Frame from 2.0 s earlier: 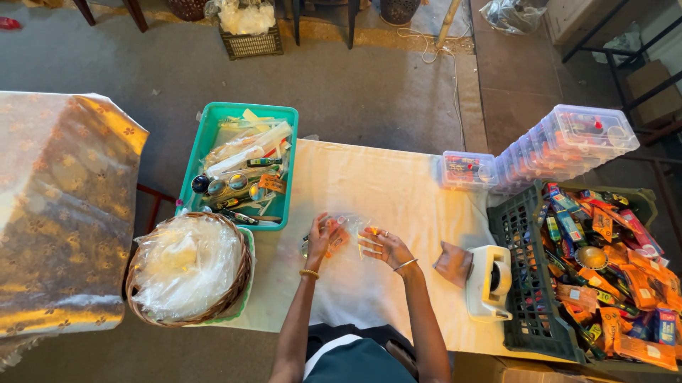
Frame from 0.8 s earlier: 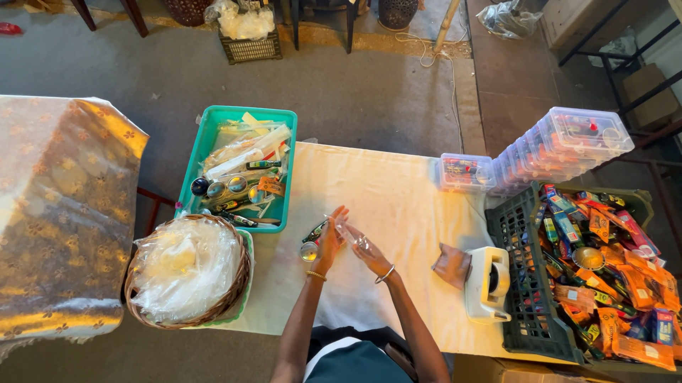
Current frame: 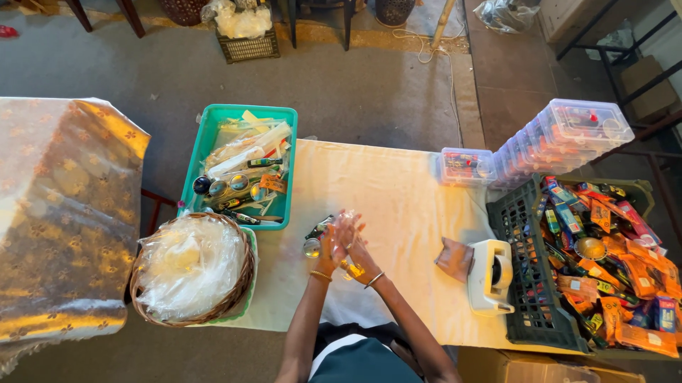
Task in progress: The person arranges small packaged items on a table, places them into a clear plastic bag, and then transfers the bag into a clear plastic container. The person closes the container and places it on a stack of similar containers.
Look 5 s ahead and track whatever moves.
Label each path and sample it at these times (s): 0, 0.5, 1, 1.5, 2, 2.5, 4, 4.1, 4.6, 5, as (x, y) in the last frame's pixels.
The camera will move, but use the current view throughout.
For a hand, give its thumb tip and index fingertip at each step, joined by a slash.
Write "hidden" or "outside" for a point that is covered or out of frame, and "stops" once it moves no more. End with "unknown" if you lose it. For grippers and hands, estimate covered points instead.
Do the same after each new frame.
clear plastic bag: (345, 240) (292, 229) (297, 228) (316, 239) (313, 240) (324, 249) (346, 241) (349, 240) (347, 258) (357, 260)
red and blue toothpaste packet: hidden (340, 220) (356, 220) (411, 230) (417, 226) (417, 230) (374, 237) (373, 235) (368, 249) (366, 247)
small dark green bottle: (320, 227) (320, 227) (341, 222) (370, 223) stops
orange packet: (340, 232) (340, 232) (356, 227) (409, 240) (416, 245) stops
small round silver tin: (312, 248) (312, 248) (338, 248) (387, 256) (397, 255) stops
left hand: (326, 223)/(346, 208) (271, 222)/(264, 204) (283, 218)/(288, 205) (303, 221)/(312, 214) (303, 224)/(313, 218) (299, 229)/(316, 224) (330, 233)/(338, 210) (332, 236)/(342, 212) (315, 228)/(332, 221) (346, 242)/(347, 236)
right hand: (336, 254)/(337, 227) (327, 256)/(323, 236) (336, 257)/(336, 245) (379, 262)/(381, 241) (369, 253)/(362, 238) (400, 238)/(400, 233) (381, 254)/(402, 236) (380, 252)/(397, 234) (376, 255)/(384, 242) (376, 259)/(387, 249)

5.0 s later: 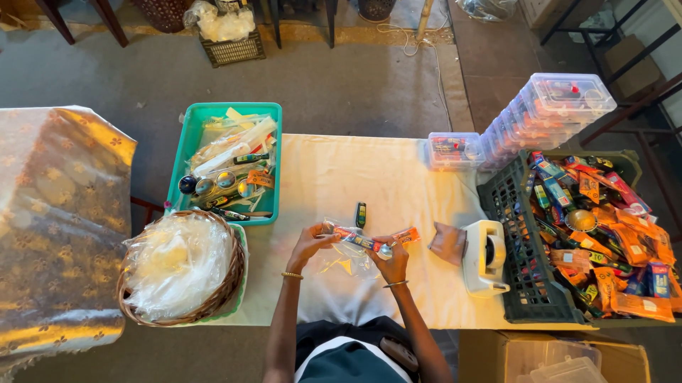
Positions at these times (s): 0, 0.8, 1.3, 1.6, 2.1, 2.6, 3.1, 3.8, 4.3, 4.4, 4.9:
clear plastic bag: (347, 251) (353, 260) (336, 232) (335, 231) (340, 230) (343, 237) (351, 239) (338, 226) (338, 227) (337, 228) (342, 231)
red and blue toothpaste packet: (356, 238) (352, 238) (327, 220) (326, 219) (329, 220) (334, 226) (347, 225) (329, 217) stops
small dark green bottle: (361, 215) (361, 215) (361, 215) (363, 227) (377, 214) (355, 239) (355, 234) (331, 227) stops
orange packet: (404, 236) (404, 236) (404, 236) (404, 236) (404, 236) (404, 236) (404, 236) (404, 236) (405, 235) (405, 237) (392, 219)
left hand: (336, 234)/(337, 229) (341, 240)/(342, 240) (318, 228)/(320, 226) (317, 228)/(317, 225) (318, 228)/(317, 225) (327, 229)/(328, 227) (337, 237)/(336, 230) (322, 231)/(321, 228) (325, 233)/(326, 229) stops
right hand: (366, 249)/(377, 239) (366, 250)/(378, 239) (364, 238)/(361, 220) (368, 242)/(370, 235) (399, 219)/(398, 216) (378, 228)/(374, 229) (372, 230)/(381, 228) (403, 233)/(410, 227) (399, 234)/(420, 232) (399, 234)/(418, 233) (402, 217)/(410, 217)

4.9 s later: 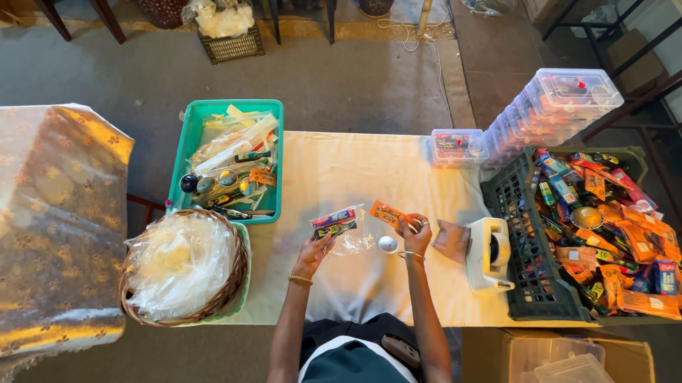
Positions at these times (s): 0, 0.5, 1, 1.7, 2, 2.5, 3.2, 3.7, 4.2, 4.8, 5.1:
clear plastic bag: (342, 230) (348, 233) (349, 237) (352, 241) (349, 238) (343, 238) (344, 233) (360, 232) stops
red and blue toothpaste packet: (334, 217) (342, 220) (344, 224) (349, 226) (349, 225) (346, 226) (347, 225) (376, 228) (377, 231) (372, 233) (370, 234)
small dark green bottle: (336, 229) (342, 230) (344, 235) (347, 235) (345, 233) (343, 235) (342, 231) (366, 230) (366, 233) stops
orange packet: (392, 217) (365, 241) (355, 248) (354, 251) (350, 248) (340, 248) (343, 245) (349, 230) (351, 235) stops
left hand: (329, 233)/(328, 228) (334, 234)/(334, 229) (337, 237)/(336, 233) (334, 248)/(319, 228) (330, 252)/(321, 231) (332, 255)/(320, 230) (346, 252)/(347, 247) (339, 219)/(339, 219) (339, 225)/(338, 222) stops
right hand: (403, 215)/(410, 215) (379, 226)/(379, 224) (371, 239)/(371, 232) (375, 253)/(372, 247) (370, 248)/(369, 243) (365, 239)/(355, 250) (367, 238)/(366, 233) (362, 246)/(370, 221) (365, 236)/(366, 225) (377, 231)/(378, 221) (377, 231)/(377, 223)

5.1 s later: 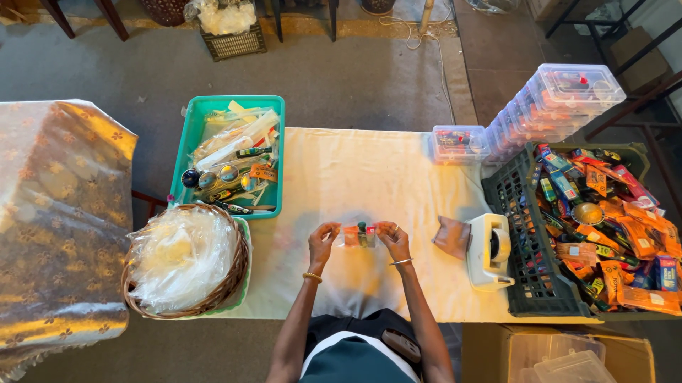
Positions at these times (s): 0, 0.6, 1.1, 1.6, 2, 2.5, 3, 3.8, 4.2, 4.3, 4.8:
clear plastic bag: (358, 235) (359, 236) (355, 234) (356, 235) (357, 236) (361, 229) (355, 216) stops
red and blue toothpaste packet: (371, 234) (370, 234) (369, 233) (368, 233) (368, 234) (372, 228) (367, 214) stops
small dark green bottle: (362, 234) (362, 236) (360, 235) (359, 235) (359, 237) (361, 228) (359, 215) stops
orange packet: (351, 235) (350, 237) (348, 234) (348, 235) (348, 236) (349, 228) (347, 214) (352, 219) stops
clear plastic container with hinged lid: hidden hidden hidden hidden hidden hidden hidden hidden (557, 335) (557, 335) outside
left hand: (339, 228)/(338, 223) (337, 228)/(338, 226) (330, 227)/(333, 229) (336, 225)/(323, 221) (335, 229)/(334, 221) (336, 225)/(335, 225) (338, 241)/(340, 240) (334, 267)/(337, 246) unknown
right hand: (378, 231)/(378, 223) (383, 228)/(381, 226) (384, 231)/(381, 231) (383, 232)/(379, 231) (379, 234)/(380, 230) (377, 234)/(381, 230) (375, 241)/(374, 235) (413, 299)/(408, 283) (488, 310)/(494, 299) (511, 304)/(522, 296) (534, 347)/(535, 369)

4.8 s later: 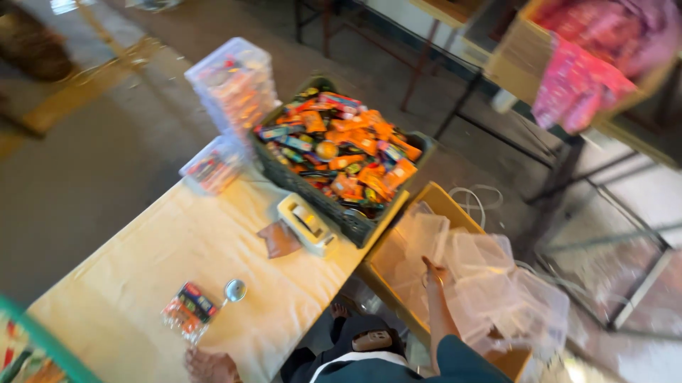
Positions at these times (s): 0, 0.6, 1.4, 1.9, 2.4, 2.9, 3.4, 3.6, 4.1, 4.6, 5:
clear plastic bag: (191, 312) (191, 312) (191, 312) (191, 312) (191, 312) (191, 282) (199, 279) (204, 277) (249, 246) (222, 230) (196, 281)
red and blue toothpaste packet: (200, 299) (200, 299) (200, 299) (200, 299) (200, 299) (197, 271) (201, 270) (209, 268) (254, 235) (224, 220) (193, 270)
small dark green bottle: (194, 306) (194, 306) (194, 306) (194, 306) (194, 306) (193, 279) (198, 279) (204, 275) (249, 242) (222, 229) (195, 280)
orange packet: (183, 317) (183, 317) (183, 317) (183, 317) (183, 317) (182, 287) (191, 287) (194, 287) (238, 254) (213, 240) (198, 294)
clear plastic container with hinged lid: (448, 287) (438, 244) (175, 315) (176, 306) (159, 316) (150, 321) (163, 316) (170, 316) (194, 313) (209, 290) (212, 288)
left hand: (207, 340)/(182, 342) (229, 321)/(202, 319) (195, 309)/(194, 299) (169, 326)/(177, 304) (147, 328)/(159, 318) (141, 342)/(158, 325) (151, 333)/(168, 319) (160, 330)/(176, 318) (201, 313)/(199, 318) (211, 304)/(229, 317) (201, 315)/(194, 313)
right hand: (422, 253)/(432, 267) (382, 278)/(402, 258) (214, 312)/(207, 292) (229, 250)/(229, 248) (240, 247)/(225, 266) (228, 285)/(232, 287) (228, 284)/(233, 286) (235, 282)/(238, 283) (276, 244)/(280, 245) (263, 229)/(266, 227) (238, 259)/(238, 260)

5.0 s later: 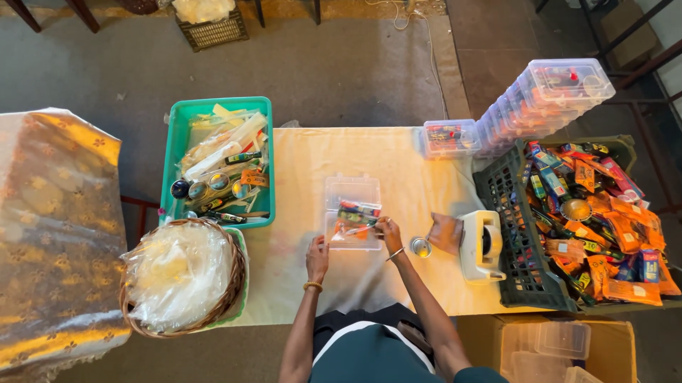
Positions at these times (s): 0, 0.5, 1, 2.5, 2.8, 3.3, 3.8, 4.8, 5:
clear plastic bag: (357, 219) (348, 231) stops
red and blue toothpaste packet: (360, 209) (347, 221) stops
small dark green bottle: (356, 217) (346, 230) stops
small round silver tin: (420, 247) (420, 247) (420, 247) (420, 247) (423, 242) (382, 229) (376, 233) stops
left hand: (327, 242)/(322, 235) (324, 242)/(319, 232) (339, 241)/(342, 224) (333, 237)/(339, 223) (364, 251)/(364, 241) (364, 253)/(366, 239) (363, 251)/(364, 233) (370, 260)/(379, 235) (370, 261)/(378, 235)
right hand: (380, 222)/(380, 222) (368, 228)/(368, 231) (362, 229)/(367, 224) (388, 234)/(393, 222) (413, 250)/(425, 234) (377, 234)/(383, 226) (375, 235)/(389, 223) (393, 196)/(388, 196) (401, 197)/(387, 195)

